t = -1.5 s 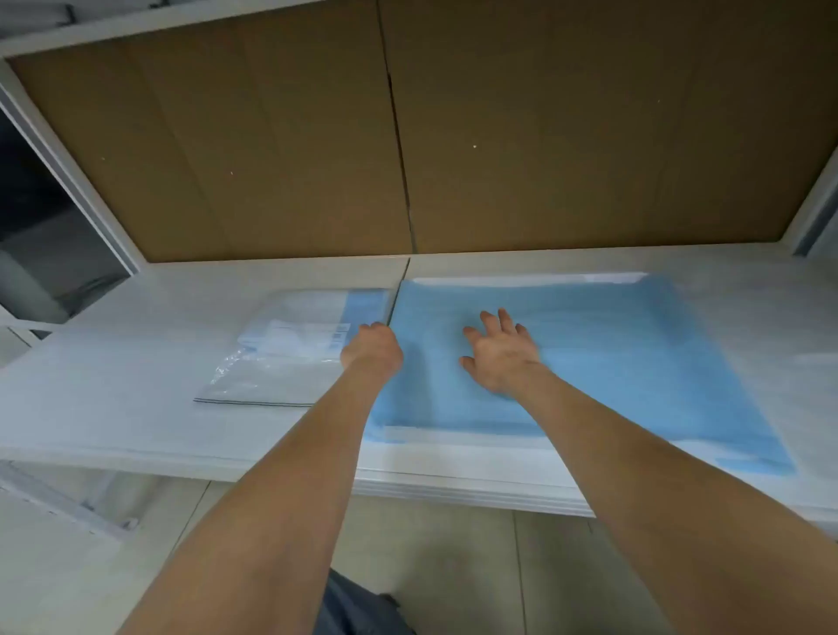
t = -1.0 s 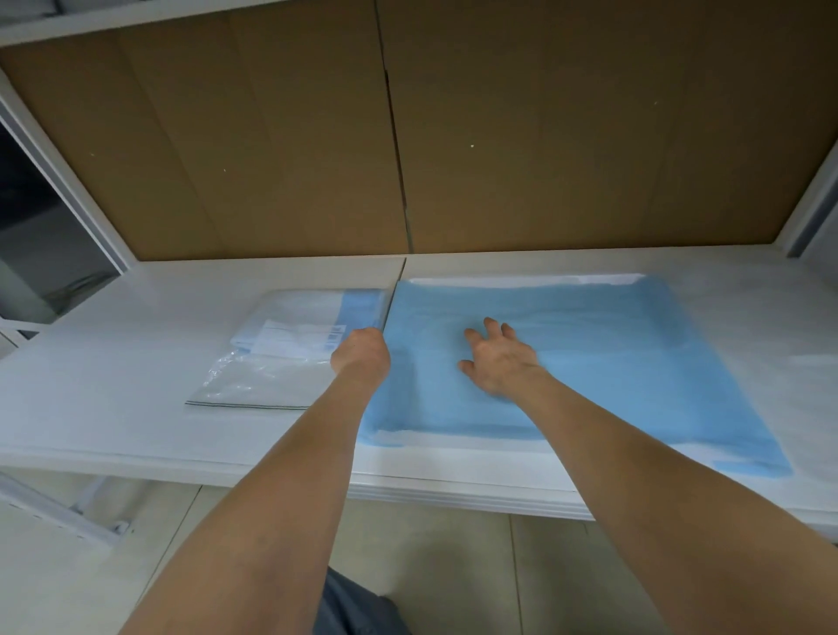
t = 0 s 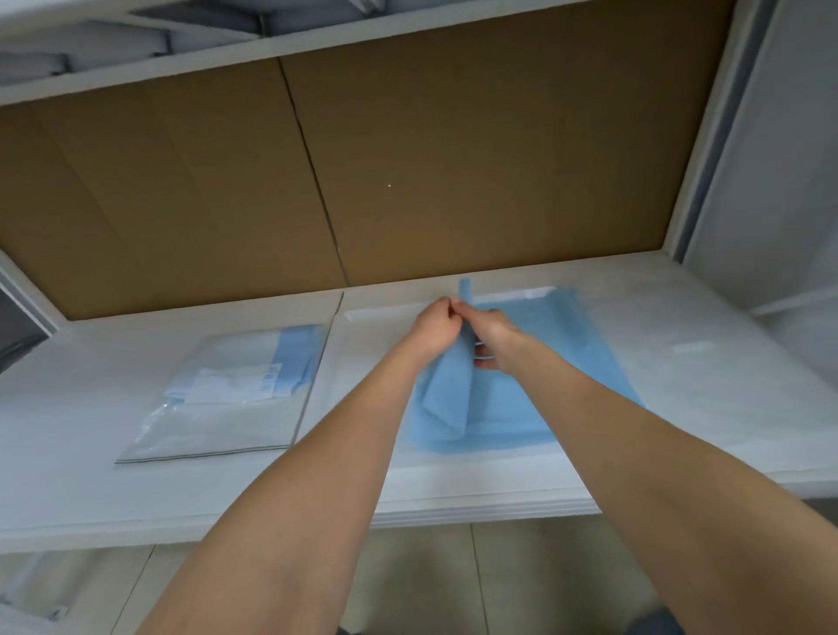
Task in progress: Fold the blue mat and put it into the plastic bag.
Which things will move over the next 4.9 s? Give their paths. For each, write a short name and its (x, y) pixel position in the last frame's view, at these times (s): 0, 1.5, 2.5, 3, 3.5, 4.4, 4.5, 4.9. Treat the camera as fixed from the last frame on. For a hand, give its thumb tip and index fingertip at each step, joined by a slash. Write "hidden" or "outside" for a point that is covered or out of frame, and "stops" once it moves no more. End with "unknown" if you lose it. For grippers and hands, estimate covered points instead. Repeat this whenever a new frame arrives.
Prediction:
blue mat: (524, 373) (447, 385) (461, 388) (532, 357) (633, 312) (614, 387) (611, 392) (622, 391)
left hand: (453, 313)/(459, 318) (402, 377)/(397, 378) (431, 342)/(424, 345) (496, 290)/(488, 275) (573, 270)/(559, 226) (557, 387)/(530, 338) (554, 394)/(523, 347) (629, 388)/(603, 393)
right hand: (454, 301)/(458, 321) (492, 348)/(496, 349) (513, 356)/(517, 355) (588, 299)/(579, 282) (735, 254)/(726, 230) (678, 368)/(669, 357) (688, 365)/(678, 352) (636, 376)/(645, 373)

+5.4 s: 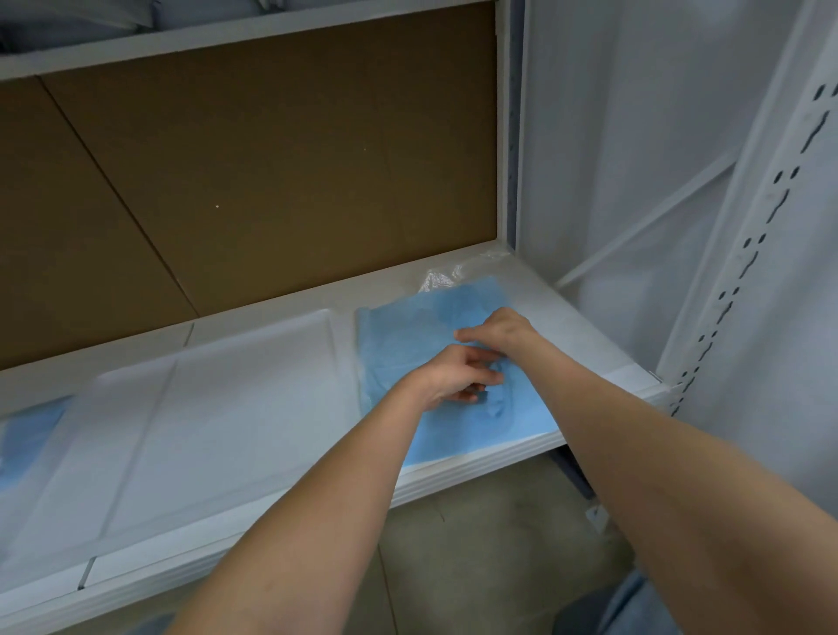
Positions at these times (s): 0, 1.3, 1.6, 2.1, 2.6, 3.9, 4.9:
blue mat: (449, 369) (445, 380) (443, 377) (441, 377) (432, 381) (429, 383) (438, 376)
left hand: (502, 379)/(504, 362) (362, 363)/(363, 355) (355, 358)/(348, 349) (350, 359)/(349, 339) (333, 376)/(330, 354) (334, 355)/(326, 339) (397, 400)/(395, 367)
right hand: (452, 334)/(484, 343) (488, 311)/(493, 314) (511, 310)/(521, 322) (485, 310)/(482, 310) (485, 338)/(485, 340) (487, 325)/(490, 323) (522, 364)/(520, 349)

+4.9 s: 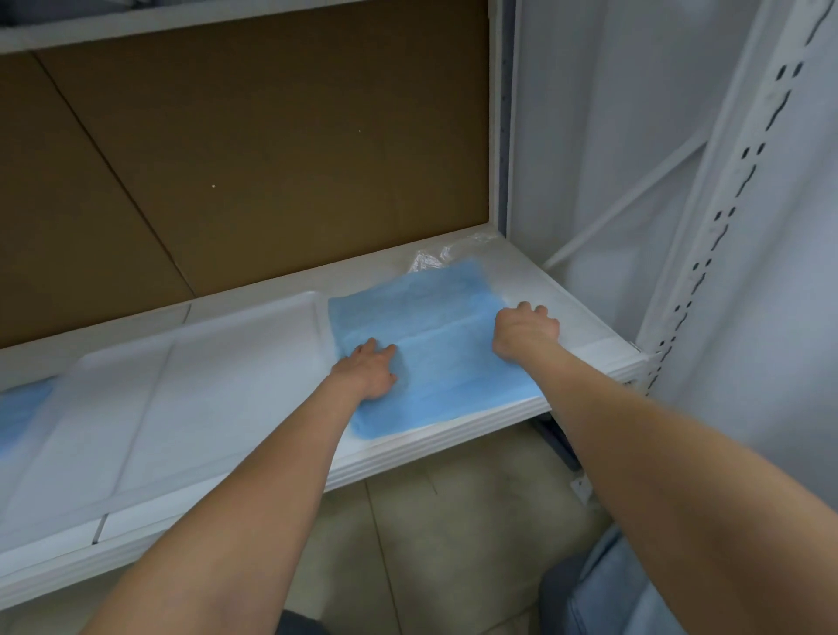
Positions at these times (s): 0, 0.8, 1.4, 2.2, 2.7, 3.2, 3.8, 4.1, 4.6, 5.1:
blue mat: (432, 348) (429, 348) (431, 343) (466, 341) (474, 342) (469, 341) (449, 338) (448, 338) (445, 340) (439, 338)
left hand: (393, 370)/(390, 340) (399, 402)/(389, 362) (348, 357)/(346, 361) (439, 312)/(442, 314) (433, 328)/(428, 314) (427, 330)/(428, 318) (414, 352)/(409, 328) (420, 372)/(415, 345) (423, 395)/(414, 357) (422, 379)/(411, 375)
right hand: (511, 335)/(510, 323) (438, 390)/(452, 358) (422, 359)/(431, 363) (479, 304)/(475, 299) (505, 306)/(505, 308) (496, 308)/(493, 310) (500, 331)/(497, 328) (508, 344)/(508, 330) (502, 380)/(508, 372) (491, 375)/(500, 368)

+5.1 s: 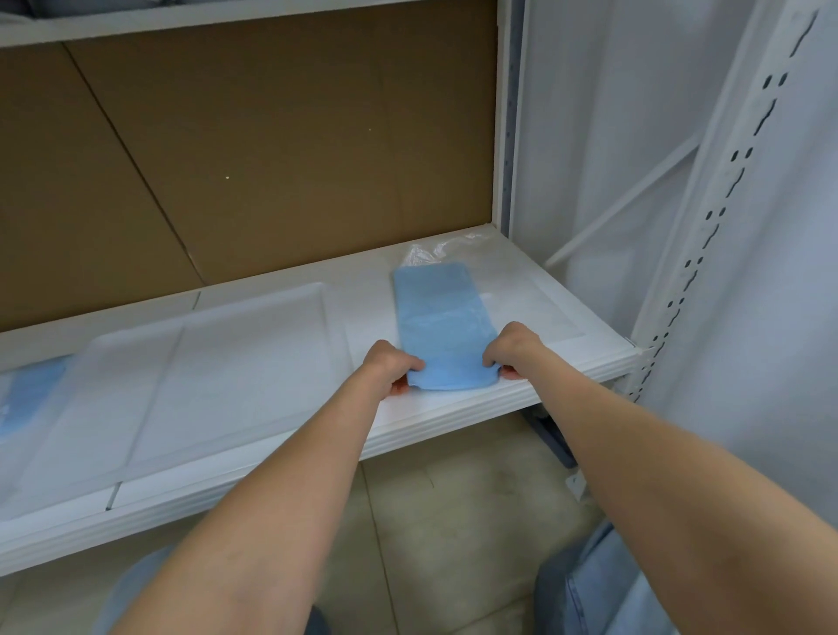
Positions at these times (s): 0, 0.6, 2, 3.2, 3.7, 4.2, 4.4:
blue mat: (443, 327) (441, 323) (441, 306) (438, 300) (438, 295) (432, 307) (435, 317)
left hand: (425, 367)/(414, 363) (388, 359)/(408, 323) (403, 316)/(404, 334) (434, 333)/(433, 327) (427, 321)/(404, 286) (401, 312)/(402, 303) (411, 320)/(403, 314)
right hand: (491, 365)/(500, 357) (481, 344)/(479, 337) (486, 305)/(490, 317) (449, 334)/(462, 304) (464, 293)/(460, 294) (453, 313)/(455, 300) (459, 324)/(472, 314)

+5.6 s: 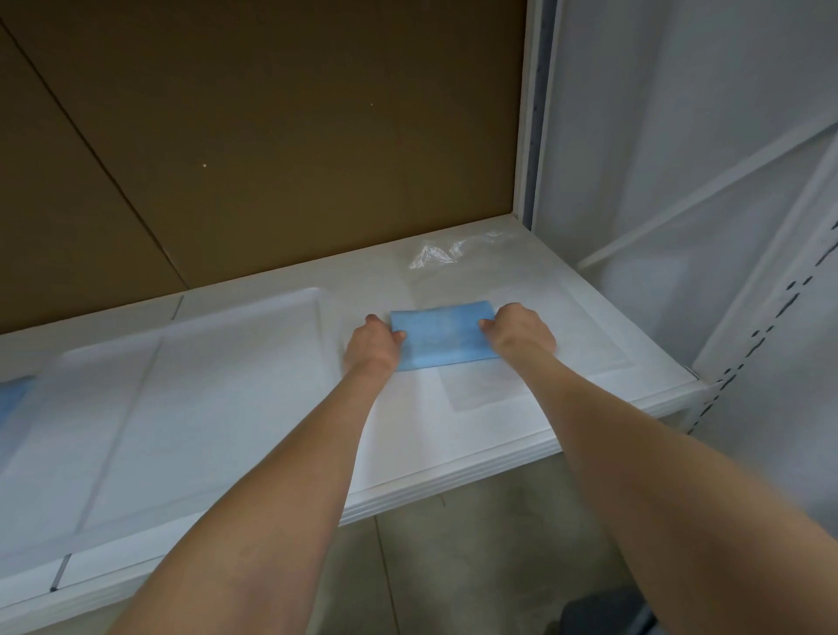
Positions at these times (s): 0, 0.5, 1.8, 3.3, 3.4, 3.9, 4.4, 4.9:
blue mat: (443, 336) (444, 334) (529, 335) (504, 360) (509, 359) (519, 363) (526, 351) (487, 381)
clear plastic zip bag: (498, 308) (498, 308) (479, 290) (421, 310) (421, 310) (425, 312) (431, 312) (433, 300)
left hand: (396, 330)/(378, 332) (402, 325)/(381, 313) (457, 311)/(454, 308) (484, 388)/(475, 341) (488, 382)/(470, 333) (459, 382)/(451, 364) (442, 365)/(447, 372) (427, 363)/(435, 374)
right hand: (489, 317)/(500, 326) (491, 320)/(504, 311) (526, 300)/(537, 308) (526, 336)/(512, 339) (541, 339)/(529, 340) (558, 354)/(550, 340) (557, 339)/(552, 330) (507, 360)/(498, 359)

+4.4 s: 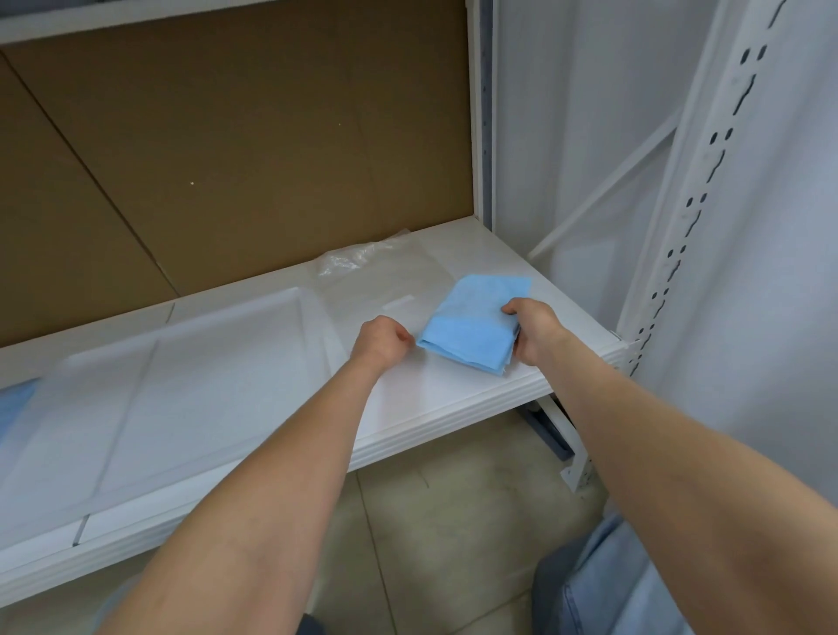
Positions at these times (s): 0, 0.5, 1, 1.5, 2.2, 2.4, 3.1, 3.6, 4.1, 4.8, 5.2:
blue mat: (475, 323) (442, 349) (443, 367) (442, 315) (415, 301) (415, 301) (415, 301) (407, 309) (418, 314) (414, 331) (421, 337)
clear plastic zip bag: (397, 299) (396, 287) (404, 296) (399, 301) (416, 304) (417, 306) (418, 310) (407, 296) (415, 280) (409, 294) (415, 304)
left hand: (407, 342)/(412, 349) (394, 341)/(400, 349) (394, 296)/(398, 300) (423, 318)/(427, 317) (406, 362)/(402, 329) (396, 373)/(389, 339) (412, 392)/(406, 355) (358, 317)/(355, 321) (334, 254)/(332, 250) (333, 266)/(327, 264) (454, 255)/(441, 233)
right hand: (500, 312)/(496, 306) (459, 331)/(451, 332) (463, 342)/(460, 339) (437, 336)/(431, 328) (464, 323)/(455, 312) (479, 328)/(472, 316) (499, 312)/(513, 298) (484, 285)/(478, 277) (490, 232)/(485, 238) (480, 244)/(481, 251) (477, 251)/(474, 254)

